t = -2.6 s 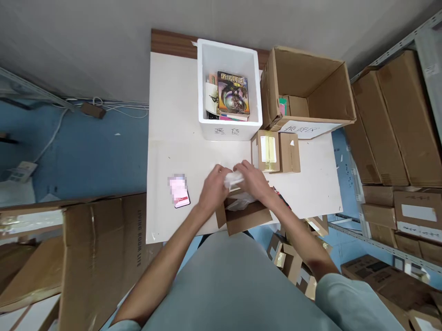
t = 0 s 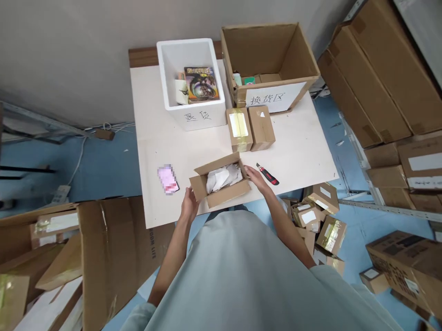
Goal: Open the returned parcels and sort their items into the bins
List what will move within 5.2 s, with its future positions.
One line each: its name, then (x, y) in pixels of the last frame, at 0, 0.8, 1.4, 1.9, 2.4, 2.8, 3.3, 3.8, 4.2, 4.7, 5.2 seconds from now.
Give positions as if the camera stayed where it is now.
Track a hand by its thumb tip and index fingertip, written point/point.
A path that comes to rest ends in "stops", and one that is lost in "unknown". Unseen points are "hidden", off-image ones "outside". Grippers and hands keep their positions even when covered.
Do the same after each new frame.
open small cardboard box: (223, 182) (291, 230) (331, 266) hidden hidden hidden hidden hidden hidden hidden hidden
crumpled white wrapping: (224, 177) (295, 228) (337, 264) hidden hidden hidden hidden hidden hidden hidden hidden
parcel with yellow tape and white label: (239, 129) (239, 129) (239, 129) (239, 129) (239, 129) (239, 132) (228, 134) (220, 134) (217, 146) (217, 183) (217, 181)
left hand: (188, 184)/(197, 180) (278, 211)/(281, 205) (324, 244)/(322, 239) (285, 200)/(278, 195) (225, 182)/(225, 179) (193, 175)/(196, 171) (218, 151)/(211, 135) (212, 139)/(201, 128) (207, 157)/(194, 145) (205, 205)/(194, 190) (201, 192)/(200, 186)
right hand: (244, 167)/(241, 166) (316, 254)/(314, 240) (347, 288)/(336, 279) (291, 200)/(287, 198) (240, 138)/(241, 144) (239, 144)/(240, 147) (245, 152)/(244, 150) (234, 143)/(236, 143) (233, 152)/(232, 149) (241, 188)/(241, 178) (237, 179)/(236, 176)

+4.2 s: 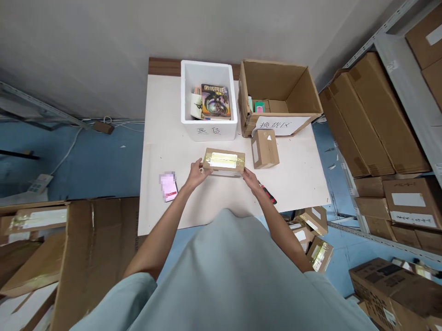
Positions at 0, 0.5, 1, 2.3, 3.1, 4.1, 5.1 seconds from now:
parcel with yellow tape and white label: (224, 162) (220, 196) (221, 195) (222, 194) (236, 193) (208, 193) (218, 189)
left hand: (214, 171)/(203, 158) (205, 218)/(195, 201) (203, 205)/(202, 198) (204, 201)/(201, 196) (230, 213)/(230, 196) (187, 201)/(187, 201) (199, 196)/(198, 196)
right hand: (240, 170)/(238, 166) (242, 204)/(242, 193) (240, 196)/(238, 192) (242, 189)/(241, 187) (258, 191)/(259, 192) (217, 197)/(219, 194) (239, 187)/(239, 191)

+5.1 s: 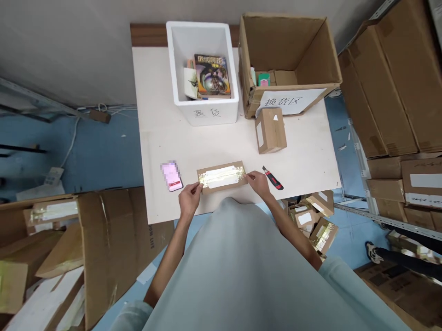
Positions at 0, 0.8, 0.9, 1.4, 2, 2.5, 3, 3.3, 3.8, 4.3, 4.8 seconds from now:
parcel with yellow tape and white label: (222, 177) (222, 174) (222, 174) (222, 174) (225, 174) (229, 185) stops
brown parcel with white triangle mark: (271, 130) (267, 131) (259, 135) (249, 128) stops
red and black utility knife: (274, 179) (274, 179) (274, 179) (269, 173) (254, 179) (252, 180) (228, 189) (225, 188) (224, 187) (223, 187) (258, 180)
left hand: (202, 184)/(202, 184) (238, 154)/(236, 146) (229, 157)/(227, 151) (202, 178)/(194, 173) (205, 183)/(204, 177) (206, 194)/(204, 190) (208, 195)/(209, 187) stops
right hand: (244, 175)/(244, 178) (260, 149)/(274, 138) (255, 151)/(269, 139) (261, 174)/(269, 164) (255, 170)/(252, 169) (249, 180)/(249, 175) (223, 191)/(225, 186) (223, 190)/(217, 188) (221, 189)/(215, 187) (218, 189)/(216, 187) (252, 182)/(251, 179)

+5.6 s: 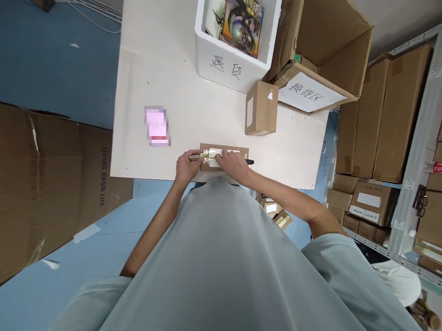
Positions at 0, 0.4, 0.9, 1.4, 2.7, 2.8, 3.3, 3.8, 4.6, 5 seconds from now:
parcel with yellow tape and white label: (224, 157) (224, 157) (224, 156) (226, 157) (239, 160) (239, 159) (239, 160) (237, 160) (237, 159) (242, 161)
red and black utility knife: (231, 160) (264, 161) (231, 157) (238, 160) (261, 163) (271, 165) (269, 165) (258, 169) (260, 160) (260, 167)
left hand: (204, 158)/(203, 153) (205, 157)/(202, 152) (204, 154)/(202, 152) (205, 155)/(204, 153) (234, 155)/(230, 142) (234, 156)/(231, 142) (234, 156)/(229, 142) (230, 156)/(226, 143) (223, 159)/(219, 147) (228, 148)/(228, 145)
right hand: (227, 159)/(223, 159) (256, 160)/(250, 159) (226, 158)/(219, 157) (234, 159)/(231, 160) (258, 163)/(252, 163) (267, 165)/(259, 165) (266, 165)/(257, 162) (256, 166)/(249, 163) (260, 156)/(255, 154) (258, 167)/(256, 164)

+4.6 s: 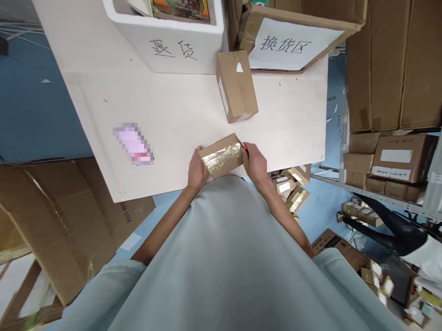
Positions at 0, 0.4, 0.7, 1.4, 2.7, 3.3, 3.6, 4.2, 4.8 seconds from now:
red and black utility knife: (247, 152) (246, 161) (223, 174) (215, 173) (218, 179) (218, 176) (214, 180) (254, 163) (248, 164)
left hand: (208, 160)/(202, 147) (201, 152)/(204, 146) (211, 155)/(212, 150) (212, 156)/(210, 149) (214, 153)/(208, 150) (214, 152)/(208, 149) (214, 152)/(207, 150) (240, 157)/(245, 156) (239, 158)/(244, 156)
right hand: (244, 148)/(241, 146) (242, 162)/(242, 157) (222, 178)/(220, 167) (212, 177)/(214, 163) (220, 183)/(219, 176) (221, 180)/(218, 169) (223, 185)/(211, 171) (255, 166)/(251, 153) (249, 166)/(250, 152)

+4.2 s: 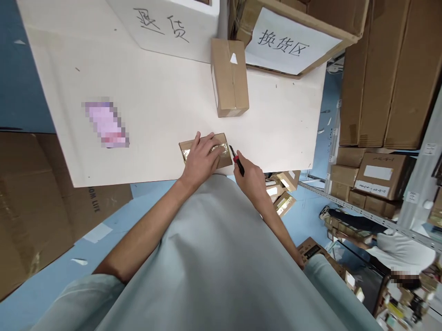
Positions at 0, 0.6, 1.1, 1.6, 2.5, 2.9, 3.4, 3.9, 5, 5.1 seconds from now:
parcel with yellow tape and white label: (207, 152) (205, 152) (207, 152) (206, 152) (188, 158) (175, 159) (209, 152) (210, 150) (213, 151) (213, 153)
red and black utility knife: (237, 161) (231, 161) (232, 167) (228, 156) (236, 163) (219, 161) (243, 160) (201, 154) (258, 153) (260, 147)
left hand: (222, 153)/(228, 153) (221, 154)/(228, 152) (219, 153)/(229, 153) (221, 155)/(229, 153) (189, 160)/(196, 155) (154, 170)/(147, 155) (187, 154)/(185, 143) stops
right hand: (238, 164)/(236, 151) (230, 163)/(234, 150) (232, 175)/(237, 161) (230, 167)/(234, 154) (232, 167)/(229, 164) (214, 150)/(215, 157) (240, 153)/(239, 156) (199, 158)/(197, 154) (258, 156)/(254, 148) (260, 151)/(260, 144)

